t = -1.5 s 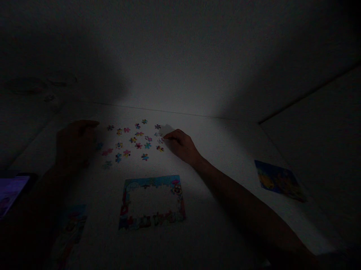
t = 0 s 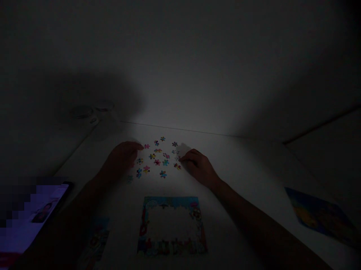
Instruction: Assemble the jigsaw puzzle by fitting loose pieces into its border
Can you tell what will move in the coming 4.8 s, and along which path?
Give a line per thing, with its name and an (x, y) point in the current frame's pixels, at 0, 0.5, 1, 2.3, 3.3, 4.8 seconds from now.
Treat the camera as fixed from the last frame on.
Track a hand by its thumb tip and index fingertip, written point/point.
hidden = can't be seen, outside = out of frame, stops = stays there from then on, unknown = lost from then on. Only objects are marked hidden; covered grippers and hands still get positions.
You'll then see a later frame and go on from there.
white and pink puzzle piece: (177, 158) (177, 158) (179, 160) (190, 182) (191, 184) (191, 185)
pale whitish puzzle piece: (175, 151) (175, 151) (175, 151) (175, 151) (175, 151) (189, 168)
left hand: (136, 151)/(141, 149) (125, 146)/(130, 143) (149, 162)/(156, 160) (168, 180)/(171, 178) (170, 183)/(172, 179) (168, 182)/(169, 180)
right hand: (186, 162)/(180, 163) (185, 160)/(179, 152) (181, 163)/(180, 160) (195, 181)/(188, 181) (194, 187)/(192, 184) (194, 173)/(191, 173)

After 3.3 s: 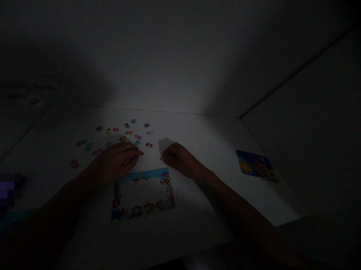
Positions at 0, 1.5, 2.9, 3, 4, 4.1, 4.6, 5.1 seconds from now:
pale whitish puzzle piece: (150, 133) (161, 145) (163, 172) (163, 173) (164, 177) stops
left hand: (138, 157)/(142, 155) (136, 158)/(140, 157) (163, 187)/(163, 182) (164, 187)/(162, 182) (164, 188)/(160, 186) (164, 188)/(160, 186) (166, 190)/(166, 188) (164, 190)/(161, 190)
right hand: (164, 160)/(162, 158) (162, 148)/(161, 147) (172, 184)/(166, 178) stops

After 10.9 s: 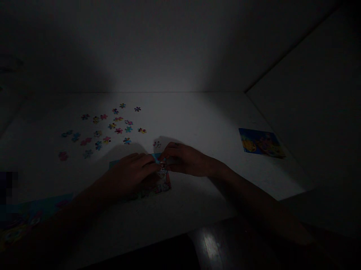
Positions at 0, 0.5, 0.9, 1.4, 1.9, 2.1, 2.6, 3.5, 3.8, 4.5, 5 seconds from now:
left hand: (157, 175)/(160, 170) (159, 175)/(160, 173) (153, 175)/(159, 173) (150, 180)/(157, 181) (147, 183)/(162, 177) (146, 184)/(161, 177) (148, 178)/(159, 176) (154, 177)/(159, 175) (153, 176)/(157, 177) (152, 173)/(154, 174) (154, 171)/(152, 175)

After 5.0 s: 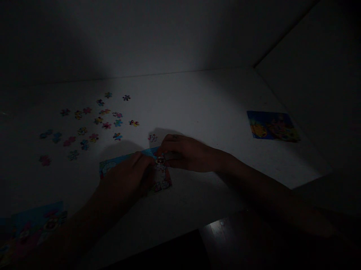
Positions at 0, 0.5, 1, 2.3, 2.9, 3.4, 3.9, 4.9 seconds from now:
left hand: (151, 169)/(150, 173) (151, 170)/(150, 171) (149, 174)/(157, 168) (136, 184)/(154, 175) (133, 180)/(149, 174) (147, 169)/(150, 170) (150, 167)/(150, 170) (152, 164)/(153, 160)
right hand: (165, 164)/(159, 161) (165, 164)/(158, 160) (165, 164)/(158, 161) (164, 162)/(157, 160) (162, 167)/(160, 166) (164, 164)/(159, 166) (165, 164)/(157, 166) (154, 157)/(159, 153)

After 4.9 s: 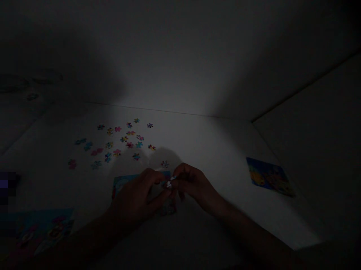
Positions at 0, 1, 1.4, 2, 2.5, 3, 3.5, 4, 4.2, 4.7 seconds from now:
pale whitish puzzle piece: (169, 183) (181, 159) (181, 156) (182, 156) (180, 157) (181, 156) (178, 154) (179, 155) (179, 156) (177, 157)
left hand: (166, 189)/(165, 185) (154, 177)/(155, 175) (154, 181)/(156, 179) (154, 179)/(154, 180) (154, 177)/(151, 179) (154, 182)/(151, 181) (153, 182)/(150, 181) (168, 213)/(163, 209) (176, 232)/(167, 226) (180, 242)/(166, 233)
right hand: (170, 184)/(173, 181) (186, 157)/(187, 160) (185, 157)/(187, 161) (184, 157)/(187, 163) (183, 157)/(186, 161) (184, 157)/(186, 159) (180, 156)/(185, 160) (181, 156)/(185, 158) (181, 156)/(184, 158) (179, 158)/(179, 159)

